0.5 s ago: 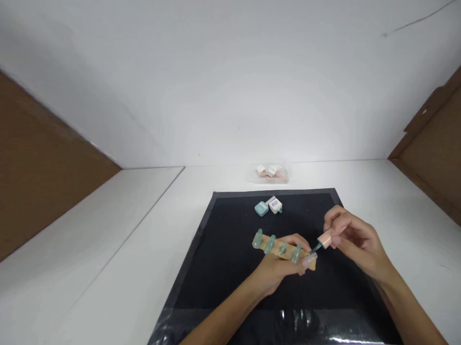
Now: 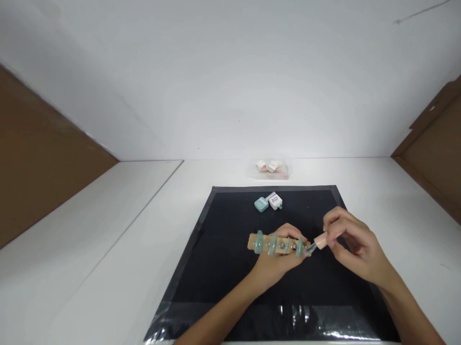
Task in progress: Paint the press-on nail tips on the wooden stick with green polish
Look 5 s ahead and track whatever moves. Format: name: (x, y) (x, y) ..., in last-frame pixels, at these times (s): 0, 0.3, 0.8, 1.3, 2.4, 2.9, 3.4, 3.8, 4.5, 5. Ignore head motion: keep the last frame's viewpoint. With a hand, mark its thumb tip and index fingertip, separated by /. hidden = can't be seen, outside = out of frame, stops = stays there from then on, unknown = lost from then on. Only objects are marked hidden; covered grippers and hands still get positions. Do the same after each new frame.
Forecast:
wooden stick with green nail tips: (279, 245) (277, 245) (277, 242) (279, 248) (285, 261) (285, 263) (279, 250) (279, 240) (283, 239) (283, 239)
pink-handled polish brush: (325, 239) (324, 237) (327, 233) (320, 238) (326, 233) (324, 231) (324, 236) (324, 238) (324, 237) (331, 230)
left hand: (310, 254)/(303, 248) (307, 249)/(300, 246) (303, 247)/(297, 246) (300, 242)/(299, 247) (300, 242)/(306, 239) (300, 241)/(306, 239) (301, 241)/(304, 240) (307, 245)/(301, 243) (310, 249)/(304, 243) (309, 249)/(302, 244)
right hand: (330, 237)/(332, 248) (330, 236)/(327, 245) (331, 233)/(325, 242) (328, 236)/(319, 244) (330, 232)/(323, 240) (332, 232)/(324, 239) (331, 233)/(325, 243) (331, 235)/(326, 242) (332, 237)/(327, 244) (335, 229)/(331, 237)

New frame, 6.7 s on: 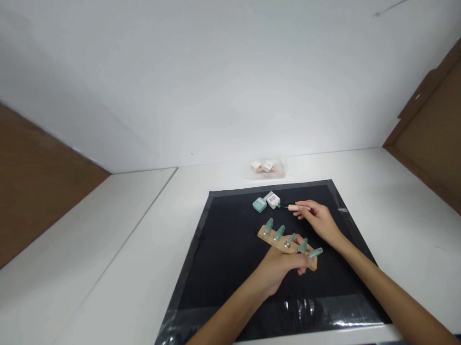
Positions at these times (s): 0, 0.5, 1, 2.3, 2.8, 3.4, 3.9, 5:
wooden stick with green nail tips: (287, 247) (272, 238) (270, 238) (274, 238) (274, 238) (278, 250) (282, 260) (291, 270)
pink-handled polish brush: (296, 208) (317, 211) (326, 218) (322, 221) (325, 222) (319, 231) (321, 230) (325, 223)
left hand: (312, 262)/(307, 254) (302, 242)/(292, 240) (299, 238)/(293, 239) (306, 243)/(294, 242) (306, 244)/(297, 239) (299, 238)/(301, 243) (298, 241)/(303, 238) (297, 244)/(305, 236)
right hand: (297, 206)/(293, 205) (323, 206)/(311, 207) (328, 217)/(329, 223) (327, 220)/(329, 228) (330, 222)/(331, 230) (327, 229)/(325, 240) (328, 226)/(326, 237) (330, 222)/(329, 229)

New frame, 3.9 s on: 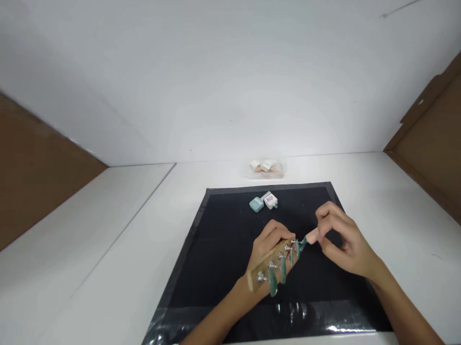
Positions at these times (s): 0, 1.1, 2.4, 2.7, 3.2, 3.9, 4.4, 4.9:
wooden stick with green nail tips: (274, 264) (282, 275) (278, 274) (278, 271) (276, 277) (268, 248) (269, 243) (271, 244)
pink-handled polish brush: (315, 235) (319, 227) (322, 228) (320, 229) (323, 231) (338, 222) (331, 238) (329, 244)
left hand: (291, 244)/(297, 242) (290, 247)/(298, 240) (290, 247)/(298, 241) (292, 248)/(298, 243) (292, 249)/(298, 246) (301, 256)/(290, 253) (300, 253)/(289, 247) (299, 254)/(293, 249)
right hand: (323, 231)/(319, 242) (325, 227)/(323, 235) (328, 228)/(325, 237) (327, 228)/(323, 238) (327, 230)/(325, 244) (339, 207)/(336, 205) (335, 237)/(331, 236) (325, 241)/(325, 246)

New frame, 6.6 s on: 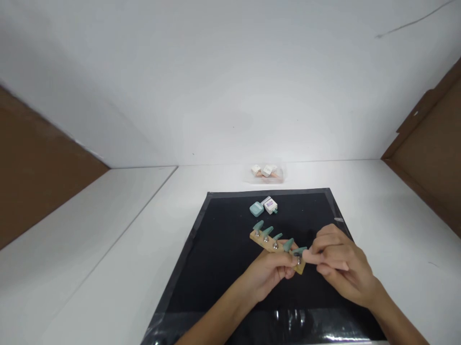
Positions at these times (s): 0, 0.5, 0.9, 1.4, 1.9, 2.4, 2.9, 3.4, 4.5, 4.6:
wooden stick with green nail tips: (277, 250) (275, 252) (274, 252) (274, 251) (275, 257) (277, 279) (274, 267) (268, 253) (272, 248) (272, 249)
pink-handled polish brush: (321, 259) (330, 253) (331, 258) (329, 254) (345, 241) (364, 225) (332, 223) (318, 235) stops
left hand: (300, 262)/(296, 254) (298, 264)/(295, 253) (299, 263)/(294, 252) (297, 264)/(294, 253) (305, 268)/(297, 263) (296, 266)/(302, 267) (292, 257)/(292, 266) (288, 246)/(284, 254) (291, 243)/(288, 249) (292, 242)/(289, 248)
right hand: (321, 261)/(320, 265) (323, 251)/(325, 262) (326, 252)/(326, 262) (325, 252)/(324, 261) (343, 248)/(340, 235) (371, 230)/(368, 227) (328, 219)/(331, 216) (320, 218)/(322, 235) (317, 226)/(315, 238) (316, 226)/(315, 241)

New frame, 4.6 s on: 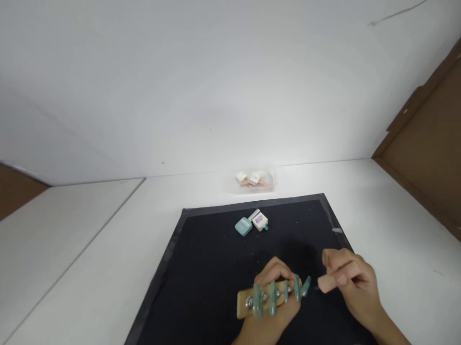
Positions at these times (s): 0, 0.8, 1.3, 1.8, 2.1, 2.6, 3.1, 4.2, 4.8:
wooden stick with green nail tips: (270, 296) (269, 299) (260, 275) (258, 274) (255, 287) (253, 299) (251, 302) (257, 310) (259, 312)
pink-handled polish brush: (333, 280) (333, 274) (334, 251) (328, 240) (334, 275) (318, 295) (332, 280) (325, 270) (321, 297)
left hand: (295, 280)/(293, 292) (296, 281)/(292, 294) (291, 271)/(283, 272) (290, 271)/(280, 256) (281, 273)/(275, 262) (274, 271)/(276, 272) (276, 276)/(277, 272) (278, 278)/(283, 277) (280, 281)/(285, 277)
right hand: (334, 273)/(332, 291) (323, 267)/(325, 283) (329, 242)/(326, 252) (327, 242)/(322, 237) (328, 276)/(320, 277) (314, 288)/(304, 288) (322, 280)/(317, 281) (319, 271)/(313, 277) (314, 288)/(310, 292)

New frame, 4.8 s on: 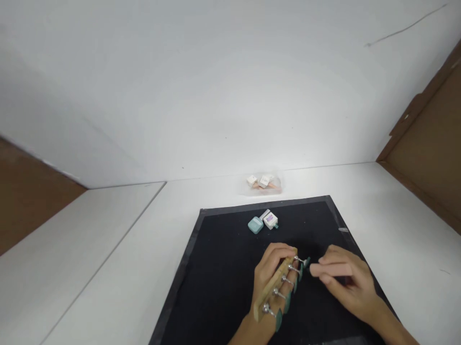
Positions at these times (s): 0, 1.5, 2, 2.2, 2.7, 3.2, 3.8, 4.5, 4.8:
wooden stick with green nail tips: (277, 285) (277, 287) (278, 287) (279, 287) (279, 288) (279, 286) (276, 275) stops
pink-handled polish brush: (328, 269) (340, 258) (328, 270) (339, 261) (330, 277) (336, 263) (340, 275) (339, 273) (343, 267)
left hand: (294, 263)/(298, 259) (296, 265)/(299, 263) (297, 267)/(300, 263) (297, 266)/(300, 263) (298, 266)/(301, 263) (299, 264)/(300, 263) (300, 260)/(296, 260) (303, 264)/(298, 262) (309, 267)/(297, 265)
right hand: (322, 263)/(319, 266) (330, 260)/(327, 266) (327, 270)/(324, 267) (330, 262)/(327, 265) (324, 273)/(322, 270) (330, 262)/(326, 263) (332, 269)/(328, 269) (336, 274)/(329, 268) (335, 268)/(330, 264)

